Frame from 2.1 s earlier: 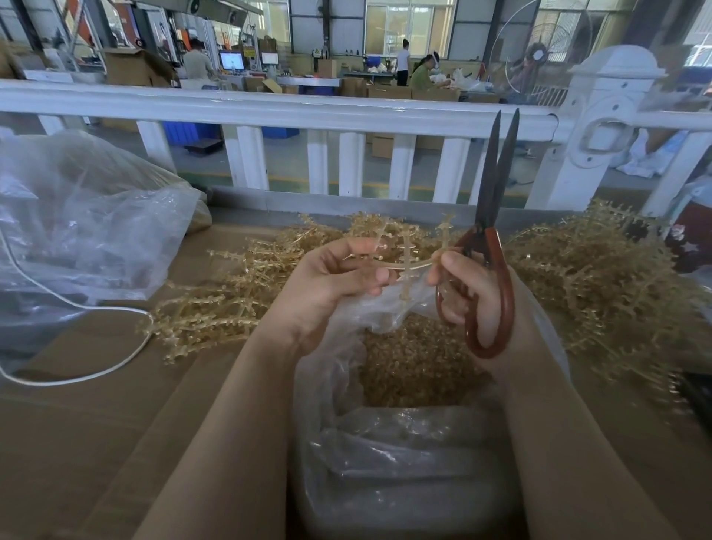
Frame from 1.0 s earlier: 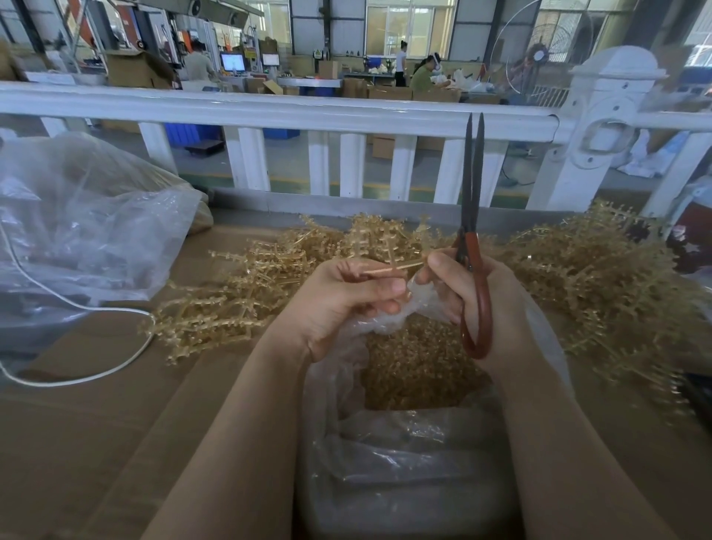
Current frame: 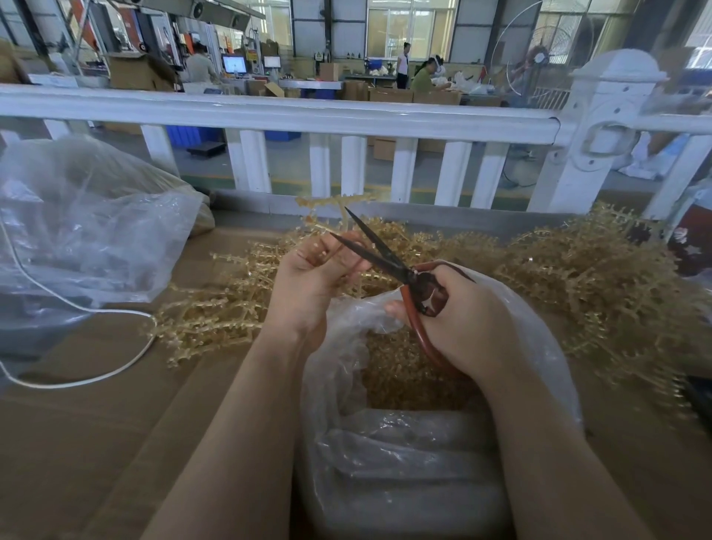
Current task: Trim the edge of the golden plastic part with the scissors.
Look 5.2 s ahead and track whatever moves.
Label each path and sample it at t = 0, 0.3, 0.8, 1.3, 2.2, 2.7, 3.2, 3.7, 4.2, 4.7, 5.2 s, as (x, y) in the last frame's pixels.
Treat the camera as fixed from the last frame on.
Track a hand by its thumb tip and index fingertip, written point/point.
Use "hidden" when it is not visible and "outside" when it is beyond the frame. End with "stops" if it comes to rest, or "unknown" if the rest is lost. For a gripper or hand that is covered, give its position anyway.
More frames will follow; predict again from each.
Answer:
golden plastic sprig: (339, 225) (341, 224) (341, 223) (352, 233) (364, 237) (370, 237) (370, 238) (372, 238) (334, 227) (355, 240) (362, 245)
left hand: (360, 252)/(359, 245) (362, 253)/(360, 249) (362, 250)/(361, 249) (369, 264)/(373, 264) (364, 262)/(370, 256) (367, 255)/(369, 262) (368, 256)/(371, 264) (369, 258)/(376, 266) (333, 241)/(338, 242) (362, 259)/(370, 255) (370, 265)/(374, 261)

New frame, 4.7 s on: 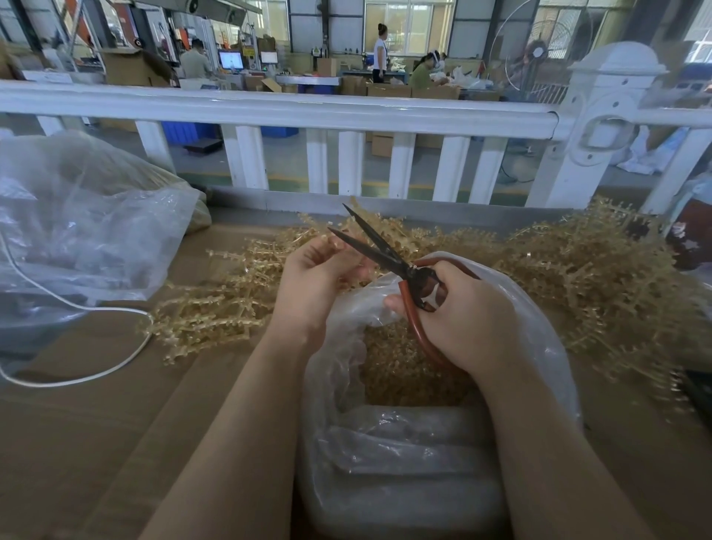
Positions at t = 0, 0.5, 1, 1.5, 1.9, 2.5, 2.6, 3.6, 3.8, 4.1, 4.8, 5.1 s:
red-handled scissors: (411, 274) (410, 271) (410, 271) (406, 275) (422, 257) (457, 236) (461, 234) (421, 259) (411, 274) stops
golden plastic sprig: (350, 236) (358, 241) (362, 241) (355, 236) (376, 243) (399, 244) (402, 244) (356, 240) (353, 240) stops
left hand: (358, 255)/(366, 251) (367, 262)/(370, 257) (368, 258)/(366, 263) (359, 250)/(356, 247) (376, 254)/(374, 252) (355, 230)/(390, 259) (362, 235)/(391, 262) (368, 255)/(367, 240) (365, 255)/(365, 245) (362, 253)/(364, 241) (360, 252)/(359, 246) (366, 259)/(370, 255)
right hand: (386, 297)/(412, 282) (386, 293)/(416, 284) (388, 287)/(415, 285) (386, 291)/(401, 290) (397, 276)/(407, 293) (425, 263)/(425, 273) (427, 261)/(425, 273) (389, 280)/(410, 285) (384, 293)/(407, 282) stops

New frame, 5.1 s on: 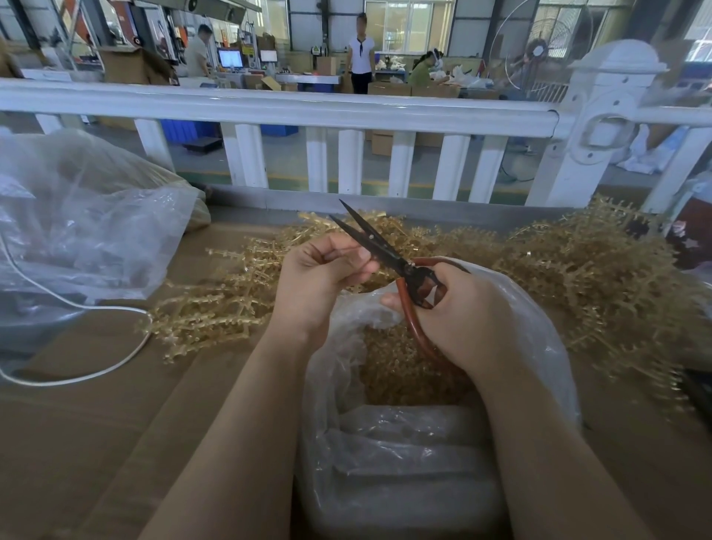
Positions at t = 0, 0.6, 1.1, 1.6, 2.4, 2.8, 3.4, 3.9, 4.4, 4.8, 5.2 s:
red-handled scissors: (408, 273) (410, 270) (409, 273) (410, 273) (423, 250) (418, 255) (412, 268) (410, 269) (407, 269) (419, 255) (416, 258)
golden plastic sprig: (350, 236) (345, 235) (346, 237) (350, 236) (396, 262) (374, 248) (360, 242) (362, 239) (363, 240) (396, 258) (384, 257)
left hand: (367, 257)/(370, 253) (364, 260)/(368, 256) (358, 266)/(363, 260) (361, 265)/(367, 258) (397, 266)/(398, 275) (379, 256)/(377, 265) (367, 253)/(380, 250) (369, 248)/(377, 256) (368, 249)/(374, 256) (393, 269)/(398, 273) (387, 259)/(385, 265)
right hand: (383, 295)/(407, 283) (384, 293)/(414, 282) (384, 291)/(411, 283) (386, 292)/(410, 282) (403, 277)/(408, 287) (392, 276)/(407, 284) (385, 291)/(421, 282) (385, 286)/(414, 286) (384, 288)/(408, 282) (396, 278)/(406, 286) (394, 277)/(406, 288)

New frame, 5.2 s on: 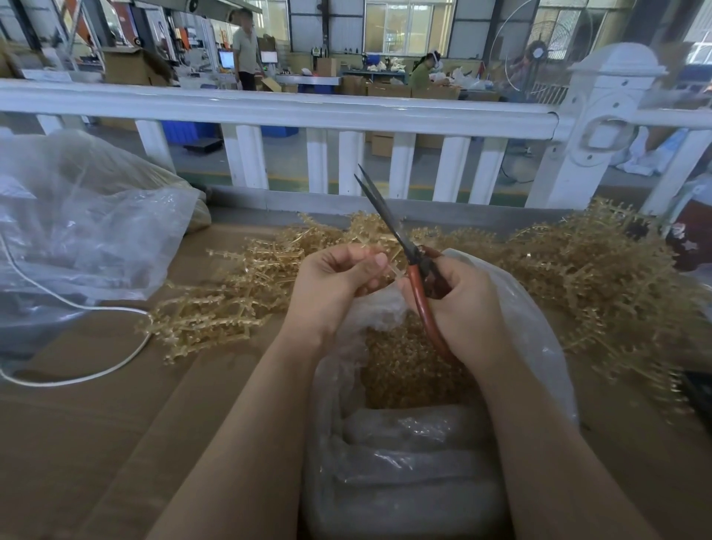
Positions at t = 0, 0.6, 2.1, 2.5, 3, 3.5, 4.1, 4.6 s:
red-handled scissors: (416, 259) (411, 270) (408, 271) (421, 258) (417, 259) (418, 262) (414, 275) (414, 274)
golden plastic sprig: (384, 258) (362, 247) (367, 244) (378, 251) (391, 257) (378, 259) (364, 254) (366, 254)
left hand: (387, 260)/(385, 266) (362, 249)/(376, 248) (364, 254)/(373, 256) (370, 253)/(380, 253) (387, 255)/(389, 262) (383, 257)/(379, 255) (364, 264)/(374, 257) (367, 261)/(376, 264)
right hand: (394, 278)/(406, 289) (388, 289)/(420, 281) (387, 289)/(411, 287) (394, 276)/(411, 286) (398, 280)/(407, 290) (397, 279)/(409, 279) (391, 295)/(421, 283) (394, 287)/(423, 286)

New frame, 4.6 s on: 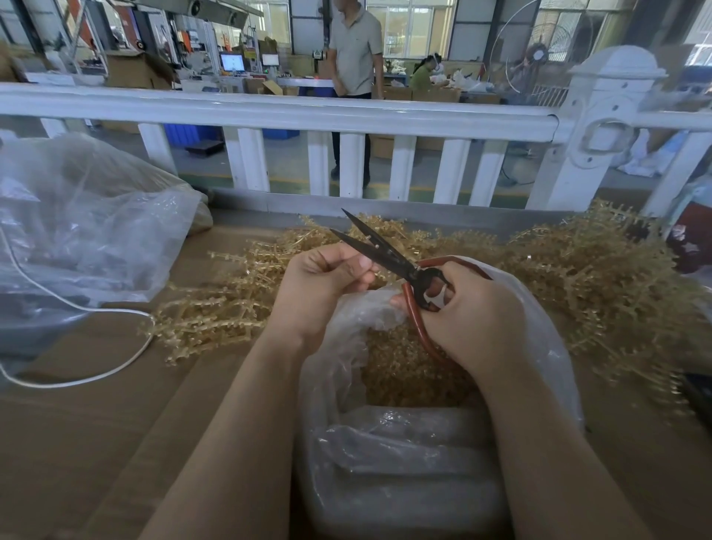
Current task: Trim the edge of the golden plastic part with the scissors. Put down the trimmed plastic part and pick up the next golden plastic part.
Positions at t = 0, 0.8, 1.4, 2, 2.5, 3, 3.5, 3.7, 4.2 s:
red-handled scissors: (415, 276) (415, 276) (414, 277) (415, 277) (417, 272) (434, 261) (434, 262) (428, 266) (422, 273)
golden plastic sprig: (367, 256) (359, 250) (358, 250) (359, 251) (352, 240) (223, 256) hidden hidden hidden
left hand: (368, 263)/(377, 267) (362, 252)/(373, 249) (360, 251)/(372, 248) (361, 254)/(373, 251) (356, 245)/(368, 244) (206, 251)/(216, 243) (177, 275)/(148, 259) (264, 238)/(268, 222) (324, 280)/(309, 264)
right hand: (395, 289)/(423, 288) (394, 288)/(416, 286) (392, 290)/(421, 286) (391, 291)/(425, 294) (393, 286)/(429, 292) (408, 273)/(440, 281) (408, 275)/(440, 288) (409, 278)/(437, 289) (409, 282)/(430, 284)

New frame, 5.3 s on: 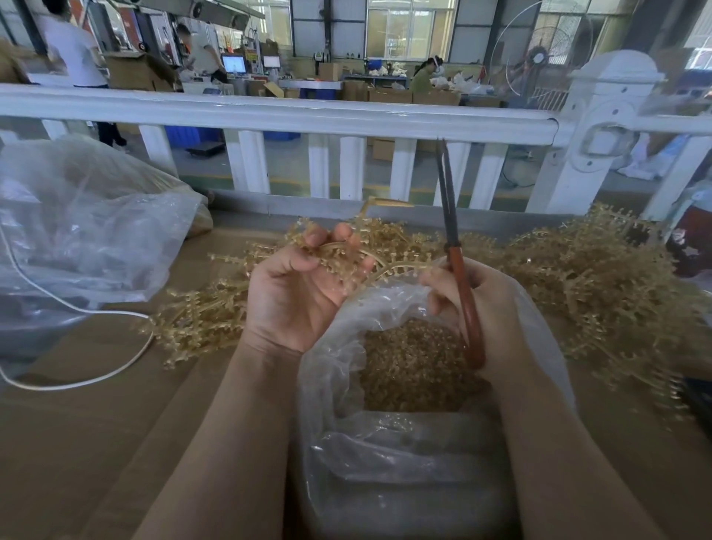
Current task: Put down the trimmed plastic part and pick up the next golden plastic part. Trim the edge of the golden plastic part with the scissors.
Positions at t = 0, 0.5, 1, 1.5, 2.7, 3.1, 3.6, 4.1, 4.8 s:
red-handled scissors: (454, 247) (462, 241) (464, 240) (445, 250) (423, 261) (413, 282) stops
golden plastic sprig: (367, 247) (378, 256) (391, 284) (371, 257) (352, 243) (327, 233) (329, 229) (329, 228) (337, 231)
left hand: (331, 263)/(320, 245) (341, 275)/(333, 255) (413, 318)/(419, 302) (385, 267)/(387, 267) (383, 265)/(378, 263) (362, 253)/(363, 254) (368, 260)/(364, 257) (368, 256)/(367, 255) (373, 267)/(375, 261)
right hand: (421, 269)/(423, 286) (433, 258)/(418, 275) (433, 263)/(425, 278) (419, 268)/(416, 290) (394, 282)/(409, 285) (389, 298)/(407, 284) (386, 304)/(406, 285) stops

